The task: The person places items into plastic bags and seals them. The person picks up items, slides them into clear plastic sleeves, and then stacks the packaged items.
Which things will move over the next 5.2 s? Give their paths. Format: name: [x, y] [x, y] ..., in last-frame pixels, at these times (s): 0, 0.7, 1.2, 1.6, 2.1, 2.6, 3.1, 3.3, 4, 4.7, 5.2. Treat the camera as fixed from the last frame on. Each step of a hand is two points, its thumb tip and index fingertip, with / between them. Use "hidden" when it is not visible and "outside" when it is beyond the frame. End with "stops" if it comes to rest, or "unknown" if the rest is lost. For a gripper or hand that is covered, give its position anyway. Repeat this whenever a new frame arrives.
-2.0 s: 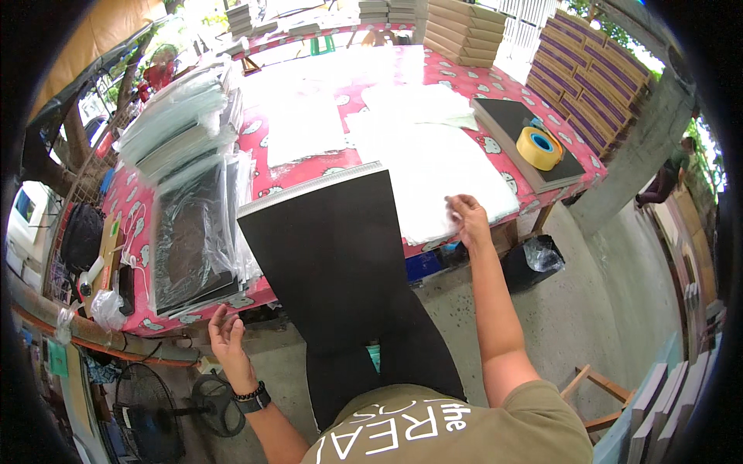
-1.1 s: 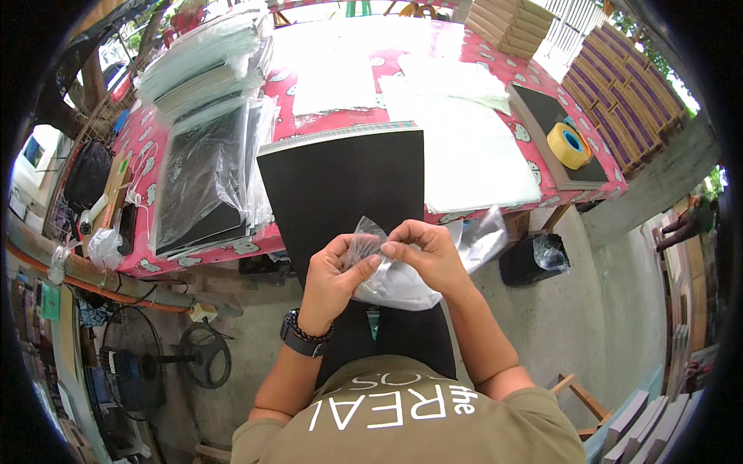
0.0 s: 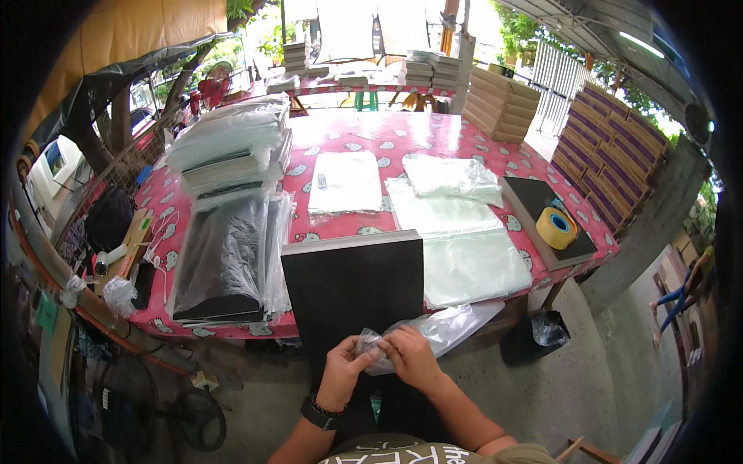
clear plastic sleeve: [435, 332] [438, 341] [384, 379] [397, 372] [406, 375] [407, 358] [359, 294] [356, 290] [358, 316] [383, 448] [381, 454]
black and white board: [354, 302] [354, 302] [354, 302] [354, 302] [354, 302] [354, 302] [360, 319] [359, 318] [359, 347] [383, 446] [381, 452]
left hand: [369, 344]/[373, 349] [366, 352]/[369, 353] [338, 357]/[342, 361] [379, 386]/[376, 366] [322, 383]/[352, 373] [300, 398]/[337, 394] [281, 281]/[276, 257] [287, 278]/[279, 251] [267, 302]/[268, 299] [309, 389]/[304, 387] [307, 385]/[302, 381]
right hand: [383, 344]/[388, 345] [384, 346]/[387, 343] [440, 329]/[431, 339] [375, 353]/[378, 353] [482, 310]/[462, 302] [512, 298]/[477, 275] [434, 269]/[430, 245] [429, 271]/[422, 247] [449, 279]/[448, 273] [427, 370]/[429, 366] [446, 301]/[447, 293]

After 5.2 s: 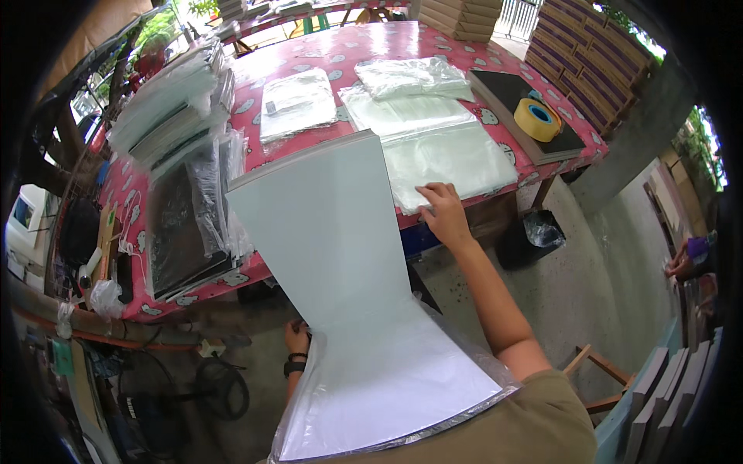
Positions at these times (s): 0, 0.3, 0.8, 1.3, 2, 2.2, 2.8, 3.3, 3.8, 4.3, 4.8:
clear plastic sleeve: [389, 383] [388, 379] [374, 394] stops
black and white board: [389, 380] [388, 377] [373, 391] stops
clear plastic sleeve: [447, 160] [442, 162] [439, 208] [366, 279] [348, 277] [354, 302] [397, 312] [322, 308] [308, 311] [305, 187] [327, 248]
black and white board: [325, 230] [325, 230] [325, 230] [325, 230] [325, 230] [325, 230] [325, 230] [325, 230] [325, 230] [327, 239] [328, 282]
left hand: [304, 323]/[298, 319] [307, 326]/[304, 324] [260, 301]/[251, 289] [347, 244]/[347, 246] [299, 274]/[295, 257] [334, 289]/[342, 266] [244, 279]/[261, 235] [215, 283]/[224, 264] [210, 307]/[223, 275] [240, 208]/[232, 180] [230, 261]/[240, 260]
right hand: [424, 205]/[424, 196] [420, 187]/[426, 190] [397, 280]/[388, 276] [362, 240]/[365, 247] [394, 211]/[395, 234] [340, 257]/[348, 261] [388, 299]/[378, 299] [413, 314]/[401, 307] [439, 299]/[399, 290] [390, 158]/[382, 129] [420, 194]/[412, 196]

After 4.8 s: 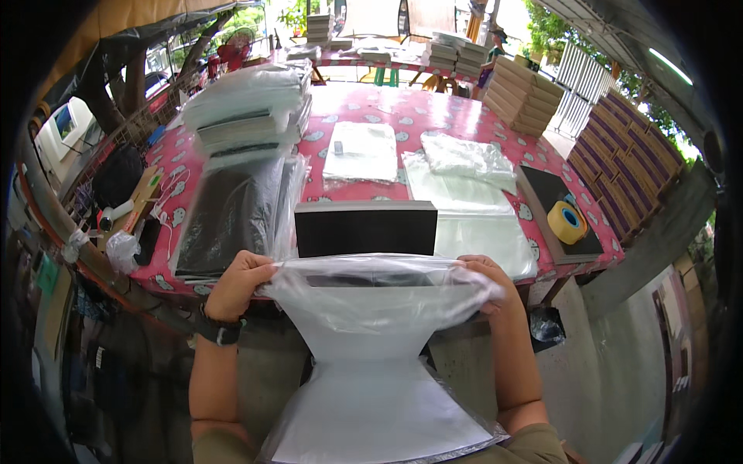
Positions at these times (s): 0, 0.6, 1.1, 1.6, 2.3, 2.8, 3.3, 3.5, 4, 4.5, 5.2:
clear plastic sleeve: [377, 290] [379, 383] [385, 418] [380, 429] [377, 422] [380, 420] [380, 419] [382, 417] [397, 412] stops
black and white board: [367, 319] [379, 385] [382, 412] [378, 424] [375, 415] [378, 414] [378, 413] [380, 411] [394, 406] stops
clear plastic sleeve: hidden hidden [479, 239] [479, 239] [479, 239] [479, 239] [479, 239] [482, 239] [423, 300] [396, 301] [386, 315]
left hand: [278, 272]/[287, 276] [308, 351]/[302, 350] [293, 337]/[299, 320] [339, 378]/[343, 371] [338, 371]/[336, 361] [335, 366]/[334, 354] [331, 366]/[328, 355] [331, 361]/[329, 348] [392, 315]/[393, 292] [381, 293]/[385, 288] [373, 296]/[374, 297]
right hand: [461, 267]/[454, 267] [428, 345]/[427, 343] [435, 339]/[421, 328] [422, 325]/[421, 321] [463, 256]/[461, 260] [480, 249]/[478, 249] [470, 260]/[470, 265] [487, 253]/[484, 256] [386, 309]/[392, 308] [386, 303]/[394, 297] [385, 302]/[391, 301]

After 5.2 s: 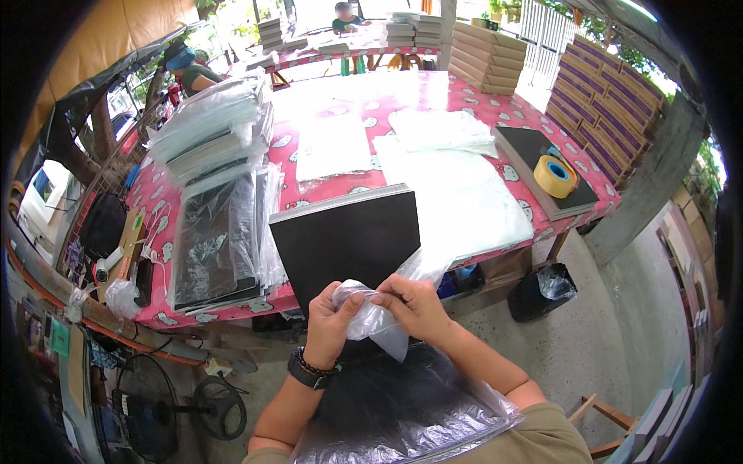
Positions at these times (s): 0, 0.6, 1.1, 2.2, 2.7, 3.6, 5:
clear plastic sleeve: [377, 311] [373, 315] [372, 315] [372, 308] [373, 306] [358, 310] [354, 303]
left hand: [360, 294]/[362, 294] [361, 295]/[364, 292] [354, 289]/[362, 300] [346, 290]/[358, 282] [360, 297]/[353, 268] [358, 304]/[340, 277] [240, 291]/[251, 263]
right hand: [374, 298]/[381, 296] [377, 301]/[380, 296] [374, 294]/[380, 294] [377, 292]/[379, 291] [377, 288]/[378, 284] [378, 291]/[378, 298] [465, 290]/[447, 268]

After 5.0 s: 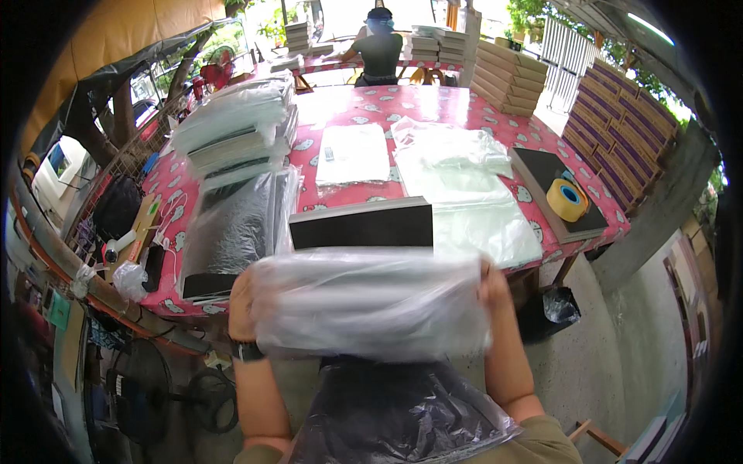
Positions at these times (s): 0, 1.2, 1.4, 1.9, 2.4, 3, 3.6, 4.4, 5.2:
clear plastic sleeve: [371, 304] [375, 329] [394, 419] stops
black and white board: [362, 232] [376, 333] [392, 414] stops
clear plastic sleeve: hidden hidden [479, 230] [479, 230] [479, 230] [478, 226] [478, 228] [398, 311] [391, 309]
left hand: [255, 284]/[268, 258] [315, 354]/[317, 352] [327, 365]/[321, 365] [303, 341]/[298, 336] [291, 286]/[286, 274] [270, 325]/[262, 318] [273, 324]/[265, 316] [383, 280]/[381, 273] [365, 280]/[384, 278]
right hand: [474, 303]/[459, 280] [445, 341]/[441, 336] [439, 352]/[438, 347] [440, 311]/[441, 310] [413, 313]/[409, 312] [451, 261]/[453, 258] [493, 235]/[492, 237] [399, 280]/[402, 281] [407, 264]/[411, 275]

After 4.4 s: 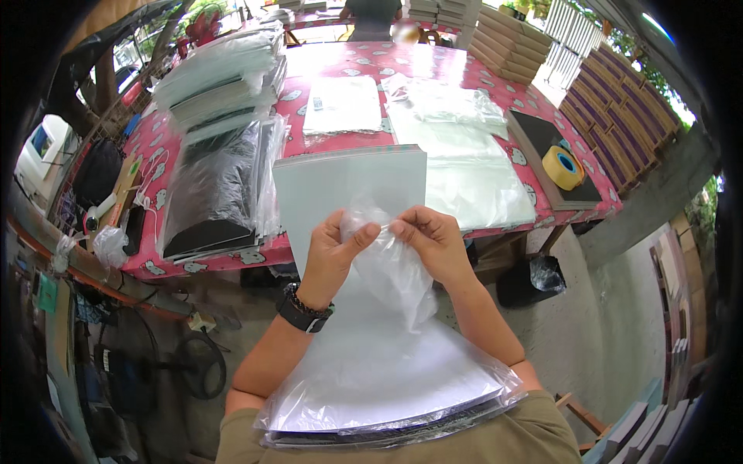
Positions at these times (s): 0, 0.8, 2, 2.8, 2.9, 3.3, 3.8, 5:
clear plastic sleeve: [392, 261] [385, 259] [350, 271] [359, 219] [361, 229] [356, 234] [363, 237] [387, 381]
black and white board: [348, 203] [348, 203] [348, 203] [364, 238] [363, 248] [359, 248] [363, 251] [382, 372]
left hand: [376, 229]/[374, 222] [356, 228]/[376, 227] [265, 266]/[287, 268] [283, 187]/[279, 165] [278, 200]/[274, 186] [277, 242]/[281, 247] [280, 255]/[281, 247] [313, 322]/[307, 318]
right hand: [392, 230]/[395, 231] [401, 214]/[404, 226] [456, 315]/[443, 312] [439, 178]/[438, 161] [450, 184]/[450, 180] [440, 223]/[433, 219] [450, 257]/[446, 248] [455, 396]/[368, 378]

